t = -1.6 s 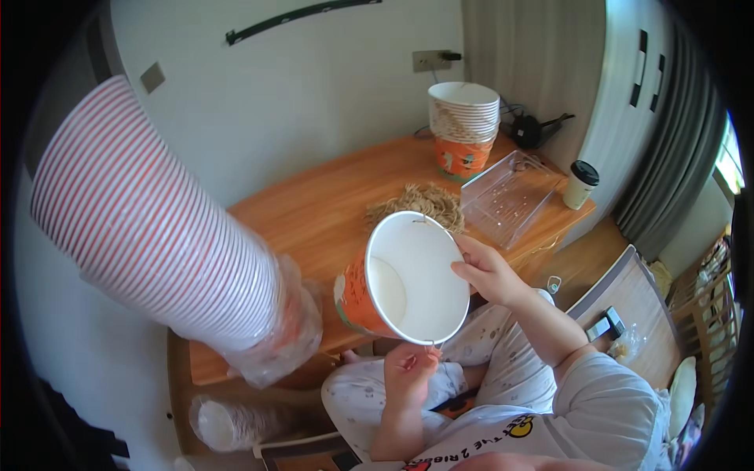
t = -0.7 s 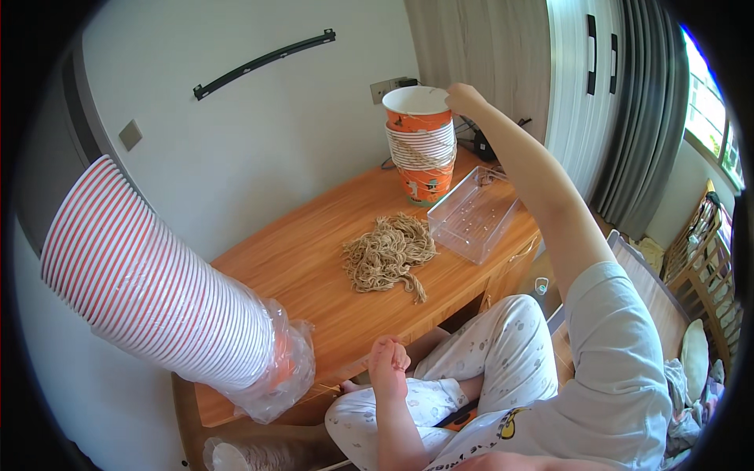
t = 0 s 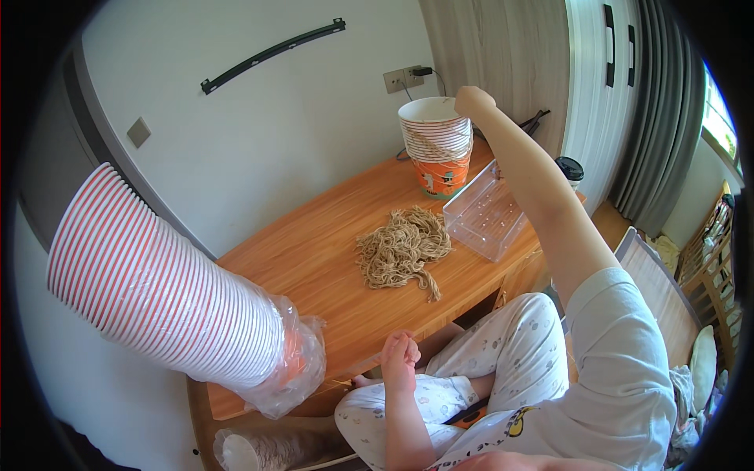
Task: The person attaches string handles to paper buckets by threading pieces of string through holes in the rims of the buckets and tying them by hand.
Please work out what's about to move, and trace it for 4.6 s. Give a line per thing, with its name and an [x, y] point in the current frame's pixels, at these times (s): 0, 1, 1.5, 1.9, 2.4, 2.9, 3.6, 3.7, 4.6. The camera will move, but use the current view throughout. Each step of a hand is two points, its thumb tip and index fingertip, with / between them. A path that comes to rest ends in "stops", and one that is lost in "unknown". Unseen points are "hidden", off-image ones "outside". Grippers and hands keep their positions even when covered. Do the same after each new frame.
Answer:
orange trick-or-treat paper bucket: [82, 226] [82, 226] [88, 227] [84, 229] [49, 160] [374, 280] [371, 301] stops
piece of jute string: hidden hidden hidden [438, 253] [467, 237] [534, 234] [503, 277] [501, 281] [462, 347]
right hand: [461, 104]/[461, 104] [438, 257]/[435, 243] [445, 253]/[440, 242] [443, 253]/[440, 244] [469, 236]/[471, 229] [532, 235]/[540, 222] [505, 251]/[508, 244] [501, 255]/[504, 249] [466, 333]/[467, 300]

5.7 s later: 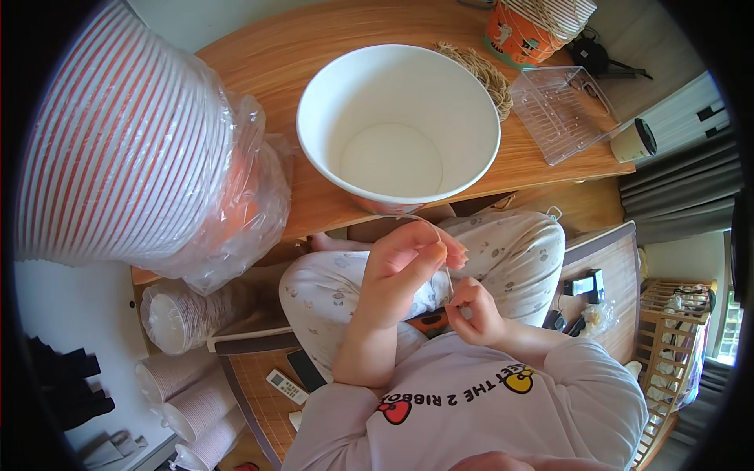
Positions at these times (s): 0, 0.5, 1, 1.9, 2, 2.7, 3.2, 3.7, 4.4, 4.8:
piece of jute string: [445, 266] [425, 240] [424, 239] [430, 252] [432, 251] [426, 252] [368, 221] [363, 234] [371, 206] [372, 231]
left hand: [438, 250]/[448, 256] [423, 253]/[438, 262] [411, 255]/[429, 242] [425, 255]/[435, 241] [433, 254]/[443, 240] [437, 255]/[432, 250] [377, 220]/[374, 221] [375, 206]/[373, 211] [379, 199]/[377, 204] [391, 221]/[374, 218]
right hand: [451, 306]/[456, 304] [439, 305]/[439, 295] [428, 315]/[423, 302] [437, 250]/[447, 201] [441, 248]/[464, 199] [434, 248]/[458, 228] [439, 214]/[446, 183] [421, 206]/[406, 177] [402, 211]/[384, 190] [430, 202]/[395, 181]

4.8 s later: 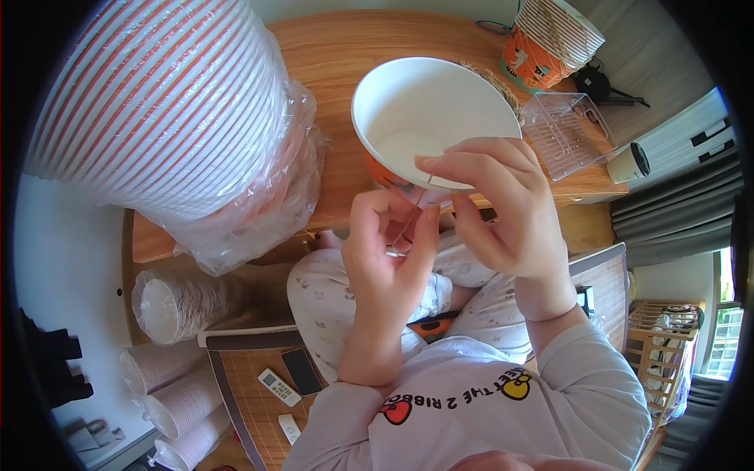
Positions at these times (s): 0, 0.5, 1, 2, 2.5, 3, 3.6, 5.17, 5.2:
piece of jute string: [411, 215] [443, 210] [436, 205] [430, 215] [446, 222] [432, 213] [434, 218] [407, 216] [406, 216]
left hand: [427, 209]/[410, 206] [432, 216]/[446, 204] [432, 213]/[444, 211] [426, 220]/[431, 212] [433, 225]/[428, 212] [428, 227]/[422, 216] [430, 240]/[424, 220] [407, 226]/[395, 221] [405, 225]/[393, 220]
right hand: [465, 193]/[443, 169] [452, 243]/[447, 232] [437, 268]/[455, 245] [430, 256]/[446, 227] [463, 273]/[479, 256] [454, 244]/[477, 235] [442, 239]/[471, 232] [429, 231]/[450, 224] [429, 232]/[452, 224]

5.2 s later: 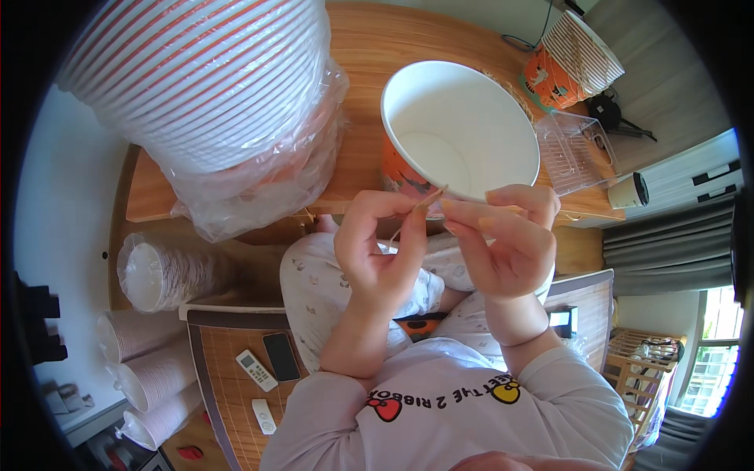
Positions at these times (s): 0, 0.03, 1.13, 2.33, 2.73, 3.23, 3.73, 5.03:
left hand: [421, 214]/[412, 207] [420, 213]/[410, 206] [420, 218]/[419, 212] [424, 215]/[422, 208] [417, 214]/[415, 206] [412, 208]/[408, 200] [402, 208]/[404, 199] [421, 226]/[422, 218]
right hand: [446, 220]/[471, 214] [446, 222]/[473, 214] [444, 212]/[449, 198] [450, 215]/[469, 207] [429, 365]/[417, 387] [365, 405]/[349, 412] [365, 401]/[353, 403] [451, 234]/[452, 211]

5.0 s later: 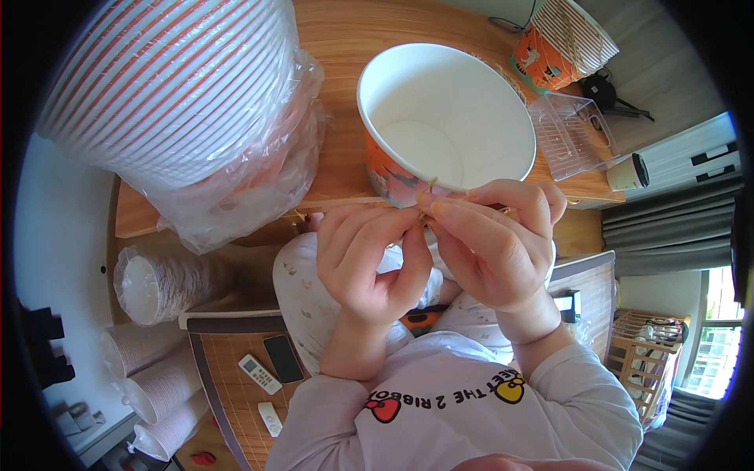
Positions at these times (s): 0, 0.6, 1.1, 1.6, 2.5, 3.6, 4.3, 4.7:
piece of jute string: [425, 207] [421, 205] [430, 209] [429, 214] [431, 208] [451, 206] [450, 211] [459, 211]
left hand: [412, 223]/[412, 216] [411, 216]/[410, 213] [417, 220]/[416, 216] [419, 219]/[415, 215] [421, 216]/[419, 213] [447, 215]/[444, 206] [439, 225]/[442, 210] [448, 214]/[452, 212]
right hand: [445, 231]/[443, 208] [444, 225]/[447, 205] [450, 219]/[460, 200] [446, 223]/[453, 198] [451, 216]/[469, 212] [443, 221]/[469, 212] [448, 227]/[477, 211] [454, 240]/[482, 225]

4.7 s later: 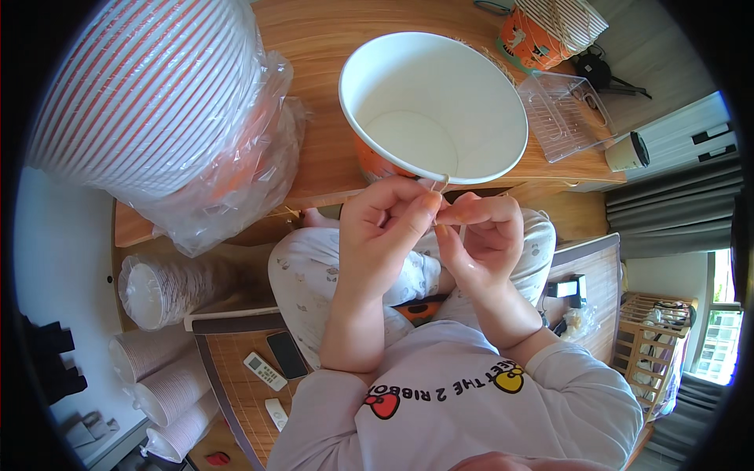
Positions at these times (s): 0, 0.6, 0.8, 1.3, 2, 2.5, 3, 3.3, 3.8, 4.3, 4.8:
orange trick-or-treat paper bucket: [431, 113] [431, 113] [431, 113] [431, 113] [440, 114] [502, 200] [510, 208] [512, 207] [528, 270] [516, 259] [518, 260]
piece of jute string: [439, 199] [436, 208] [440, 208] [434, 224] [451, 192] [517, 303] [525, 307] [529, 307] [474, 378] [464, 365] [464, 360]
left hand: [426, 202]/[432, 200] [428, 202]/[435, 198] [431, 222]/[431, 216] [432, 194]/[437, 184] [451, 190]/[354, 105] [477, 257]/[480, 246] [484, 279]/[511, 270] [488, 279]/[518, 274] unknown
right hand: [437, 229]/[465, 212] [427, 241]/[459, 213] [431, 246]/[466, 218] [430, 262]/[439, 248] [537, 197]/[538, 177] [583, 163]/[590, 125] [583, 164]/[590, 152] [583, 164]/[589, 149] [631, 208]/[605, 213] [588, 189]/[579, 189] [591, 190]/[593, 191]

